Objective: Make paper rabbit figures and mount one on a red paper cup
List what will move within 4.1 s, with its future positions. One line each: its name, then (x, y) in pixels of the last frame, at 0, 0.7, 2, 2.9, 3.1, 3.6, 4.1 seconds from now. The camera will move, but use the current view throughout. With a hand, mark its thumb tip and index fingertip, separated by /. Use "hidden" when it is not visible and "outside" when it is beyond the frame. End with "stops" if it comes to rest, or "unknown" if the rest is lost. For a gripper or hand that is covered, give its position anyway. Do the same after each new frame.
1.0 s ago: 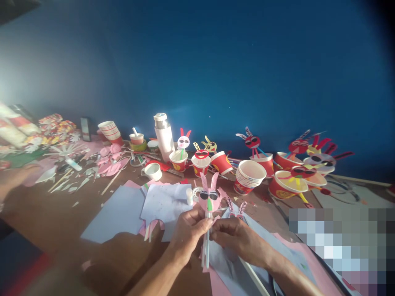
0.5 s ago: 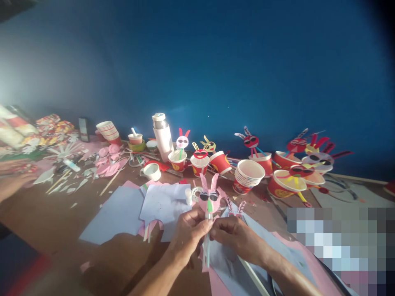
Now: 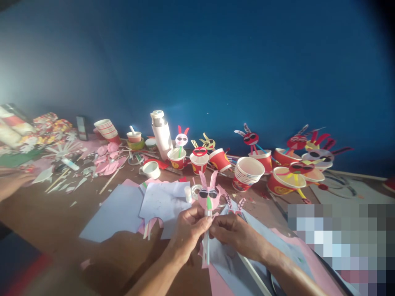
right hand: (210, 227)/(216, 241) (212, 227)/(218, 243) (208, 231)/(222, 240) (209, 231)/(213, 241) (208, 232)/(211, 240) (208, 236)/(218, 245) (208, 239)/(215, 247)

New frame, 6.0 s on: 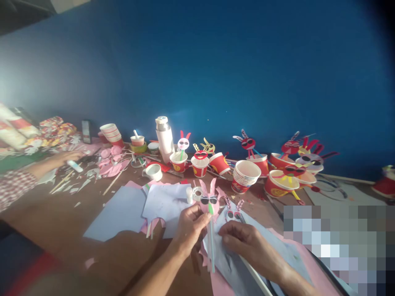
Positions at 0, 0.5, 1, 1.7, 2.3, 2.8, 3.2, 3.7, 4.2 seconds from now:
pink paper rabbit on straws: (210, 210) (216, 215) (220, 238) (219, 239) (216, 239) (216, 235) stops
white marker pen: (252, 274) (256, 273) (253, 268) (267, 274) (268, 258) (257, 256) stops
left hand: (213, 212)/(212, 218) (219, 219)/(219, 220) (224, 243)/(222, 239) (216, 258)/(222, 248) (217, 264)/(221, 250) (218, 264)/(221, 248) (218, 261)/(220, 250) stops
right hand: (223, 238)/(222, 243) (243, 243)/(244, 255) (248, 255)/(257, 260) (262, 252)/(252, 236) (250, 247)/(243, 231) (236, 246)/(232, 241) (235, 250)/(232, 248) stops

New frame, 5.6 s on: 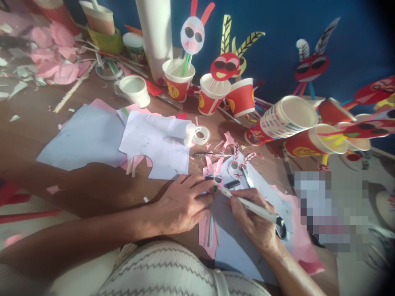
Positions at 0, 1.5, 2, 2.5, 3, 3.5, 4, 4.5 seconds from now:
white marker pen: (252, 206) (250, 202) (251, 203) (255, 200) (273, 236) (233, 288) (268, 208) (272, 198)
left hand: (211, 208)/(214, 200) (209, 207)/(213, 200) (210, 207)/(213, 200) (209, 207)/(214, 199) (207, 202)/(210, 205) (199, 180)/(185, 194) (199, 181)/(181, 196) (197, 181)/(181, 196)
right hand: (233, 197)/(233, 198) (232, 194)/(231, 192) (232, 195)/(231, 193) (237, 194)/(237, 192) (249, 219)/(255, 212) (216, 267)/(212, 271) (265, 212)/(260, 198) (266, 202)/(259, 197)

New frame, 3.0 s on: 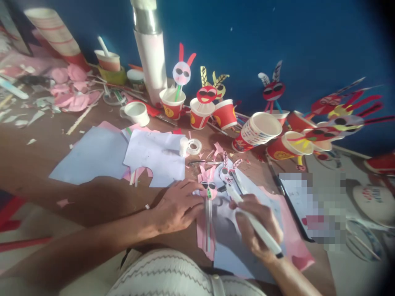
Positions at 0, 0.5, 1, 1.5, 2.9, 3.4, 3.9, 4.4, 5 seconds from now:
white marker pen: (255, 224) (228, 278) (254, 205) (257, 196) (252, 189) (249, 187) (260, 192) (262, 202) (248, 207)
left hand: (201, 203)/(205, 206) (194, 183)/(182, 197) (194, 185)/(179, 199) (192, 184)/(179, 199) (195, 185)/(185, 198) (192, 182)/(181, 196) (212, 205)/(212, 207) (230, 194)/(233, 194) (225, 186)/(220, 183)
right hand: (237, 214)/(239, 205) (213, 261)/(209, 264) (252, 209)/(246, 196) (252, 199)/(247, 196) (255, 192)/(250, 186) (254, 189)/(250, 186) (262, 193)/(258, 188) (260, 202)/(253, 194) (253, 206)/(247, 205)

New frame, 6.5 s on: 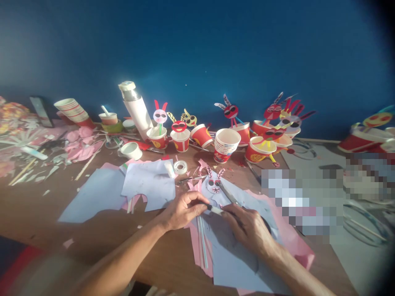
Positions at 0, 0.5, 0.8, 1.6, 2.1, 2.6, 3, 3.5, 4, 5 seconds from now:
pink paper rabbit on straws: (199, 222) (199, 222) (199, 222) (199, 222) (195, 197) (204, 183) (203, 187) (184, 177) (177, 168) (179, 174)
black marker cap: (208, 207) (208, 213) (209, 208) (213, 193) stops
left hand: (208, 206)/(210, 206) (210, 212)/(209, 214) (207, 203)/(208, 204) (176, 174)/(182, 179) (175, 174)/(180, 180) (210, 202)/(206, 206) (206, 205)/(204, 208) (193, 202)/(197, 202) (186, 184)/(191, 185) (184, 188)/(183, 170)
right hand: (226, 213)/(222, 214) (223, 219)/(220, 221) (224, 214)/(221, 217) (203, 236)/(215, 236) (209, 224)/(217, 233) (205, 213)/(214, 222) (211, 212)/(209, 218) (225, 196)/(218, 198) (223, 142)/(224, 139) (227, 145)/(228, 138)

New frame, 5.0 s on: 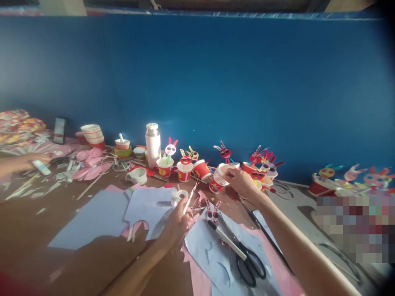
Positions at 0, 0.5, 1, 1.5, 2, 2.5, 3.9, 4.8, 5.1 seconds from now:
pink paper rabbit on straws: (190, 200) (193, 204) (194, 207) (195, 208) (196, 201) stops
red paper cup: (226, 173) (225, 171) (228, 160) (216, 207) (198, 221) (202, 223) (191, 229) (191, 249) (192, 247)
small pink paper piece: hidden hidden hidden (215, 211) (195, 219) (200, 219) (235, 190) (183, 184) (173, 183)
left hand: (188, 215)/(187, 199) (186, 214)/(188, 201) (187, 217)/(192, 215) (190, 207)/(196, 206) (192, 205)/(198, 203) (189, 202)/(198, 207) (184, 199)/(194, 213) (193, 210)/(209, 233) (190, 207)/(206, 227)
right hand: (225, 180)/(225, 174) (224, 176)/(224, 171) (230, 163)/(230, 165) (227, 227)/(220, 228) (218, 243)/(211, 236) (215, 234)/(213, 242) (247, 200)/(244, 201) (189, 194)/(188, 188) (193, 193)/(192, 188)

